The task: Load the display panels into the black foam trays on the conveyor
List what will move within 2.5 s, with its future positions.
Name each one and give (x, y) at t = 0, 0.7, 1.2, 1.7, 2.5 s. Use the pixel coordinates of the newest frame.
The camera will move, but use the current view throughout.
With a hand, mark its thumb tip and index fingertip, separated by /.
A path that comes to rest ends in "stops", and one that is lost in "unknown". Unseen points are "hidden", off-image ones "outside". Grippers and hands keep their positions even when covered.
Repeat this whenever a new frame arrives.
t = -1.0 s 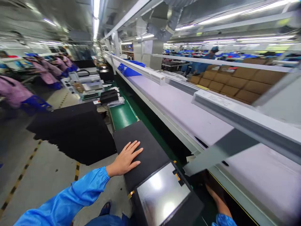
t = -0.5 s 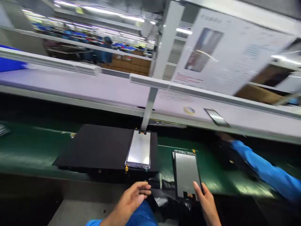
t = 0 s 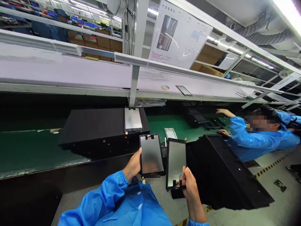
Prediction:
silver-backed display panel: (151, 155) (148, 166) (119, 171) (109, 121) (113, 120)
black-framed display panel: (176, 164) (158, 169) (130, 173) hidden hidden
left hand: (142, 149)/(149, 151) (144, 159)/(143, 161) (114, 166)/(115, 165) (109, 119)/(102, 117) (107, 122)/(104, 115)

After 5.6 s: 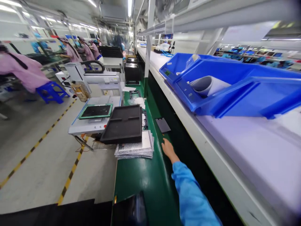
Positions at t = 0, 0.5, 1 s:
thin grey display panel: (163, 125) (165, 127) outside
right hand: (164, 144)/(164, 139) (164, 132)/(165, 129) outside

